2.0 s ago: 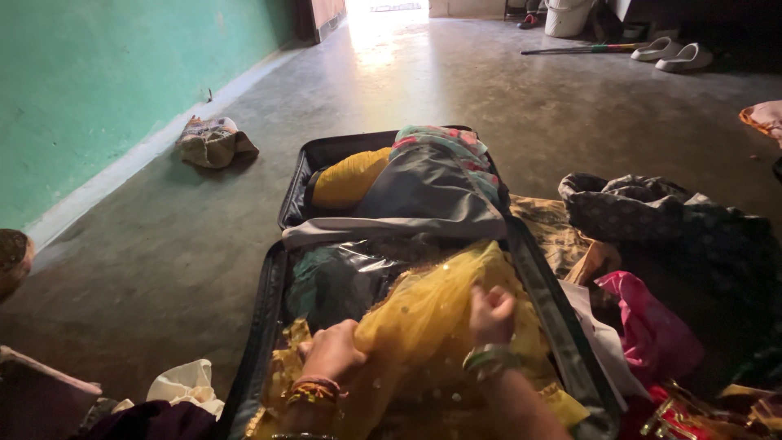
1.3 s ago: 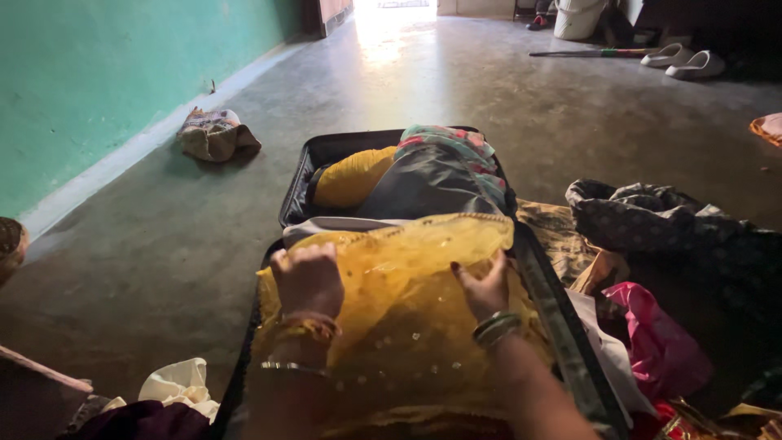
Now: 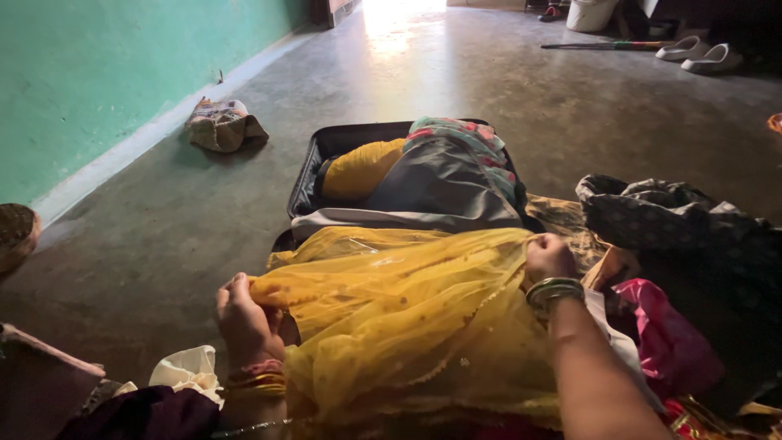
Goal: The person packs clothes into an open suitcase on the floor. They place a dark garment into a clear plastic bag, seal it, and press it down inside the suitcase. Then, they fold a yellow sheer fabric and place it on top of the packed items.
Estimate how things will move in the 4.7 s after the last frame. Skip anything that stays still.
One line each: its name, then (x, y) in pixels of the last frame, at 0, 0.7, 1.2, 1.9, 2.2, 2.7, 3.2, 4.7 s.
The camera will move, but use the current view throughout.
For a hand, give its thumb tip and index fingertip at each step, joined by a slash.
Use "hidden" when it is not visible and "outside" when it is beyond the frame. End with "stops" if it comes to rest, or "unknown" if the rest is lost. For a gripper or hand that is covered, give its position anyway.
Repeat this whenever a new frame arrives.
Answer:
yellow sheer sequined fabric: (409, 318) (408, 324) (400, 333) (412, 311) (404, 314) (400, 318) (395, 309) (414, 307)
left hand: (241, 273)/(252, 273) (318, 252)/(308, 232) (364, 401)/(388, 372) (280, 221)/(274, 227) (268, 215)/(263, 226) (298, 249)/(298, 227) (290, 203)/(280, 195) (379, 247)/(371, 212)
right hand: (533, 243)/(532, 245) (528, 232)/(538, 217) (496, 286)/(478, 267) (537, 233)/(532, 224) (526, 223)/(517, 208) (464, 274)/(468, 259) (427, 268)/(429, 257) (510, 216)/(522, 195)

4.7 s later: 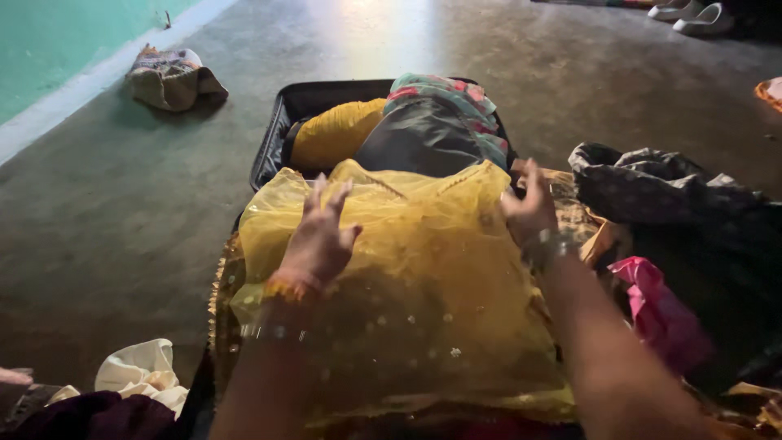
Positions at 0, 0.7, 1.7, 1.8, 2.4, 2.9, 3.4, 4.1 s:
yellow sheer sequined fabric: (397, 293) (379, 301) (424, 227) (421, 253) (403, 165) (405, 354) (404, 282) (391, 288)
left hand: (358, 229)/(348, 189) (358, 402)/(358, 391) (243, 196)/(232, 187) (276, 205)/(270, 193) (258, 227)/(204, 159) outside (248, 232)/(247, 226) (379, 340)/(375, 301)
right hand: (502, 192)/(515, 168) (495, 392)/(494, 364) (602, 168)/(598, 152) (552, 170)/(546, 172) (580, 154)/(587, 99) (600, 404)/(594, 383) (514, 215)/(527, 190) (397, 348)/(395, 303)

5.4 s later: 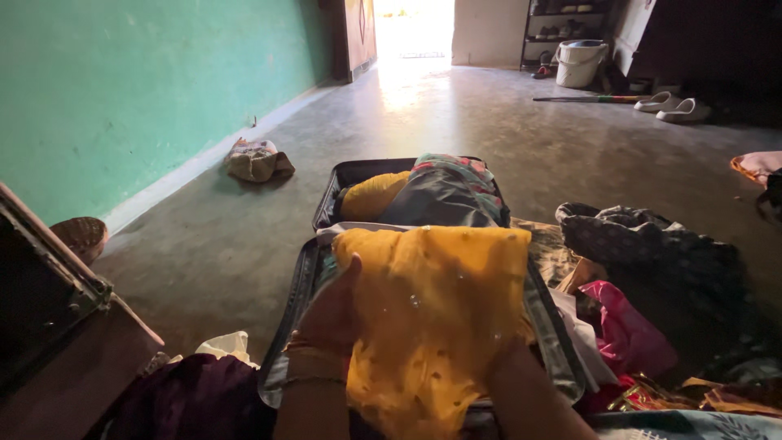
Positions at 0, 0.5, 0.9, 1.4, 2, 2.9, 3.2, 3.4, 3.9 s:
yellow sheer sequined fabric: (434, 318) (447, 308) (436, 287) (406, 237) (402, 294) (389, 294) (393, 298) (405, 281) (494, 177)
left hand: (355, 253)/(392, 258) (396, 258)/(425, 269) (372, 235)/(386, 232) (345, 204)/(344, 189) (352, 314)/(351, 291) (406, 309)/(382, 273) (371, 306)/(339, 307) (375, 267)/(382, 265) (401, 205)/(385, 199)
right hand: (458, 284)/(439, 284) (487, 263)/(478, 256) (514, 217)/(472, 228) (463, 179)/(476, 146) (474, 324)/(475, 313) (399, 330)/(389, 282) (384, 348)/(389, 283) (381, 319)/(397, 271) (484, 177)/(481, 178)

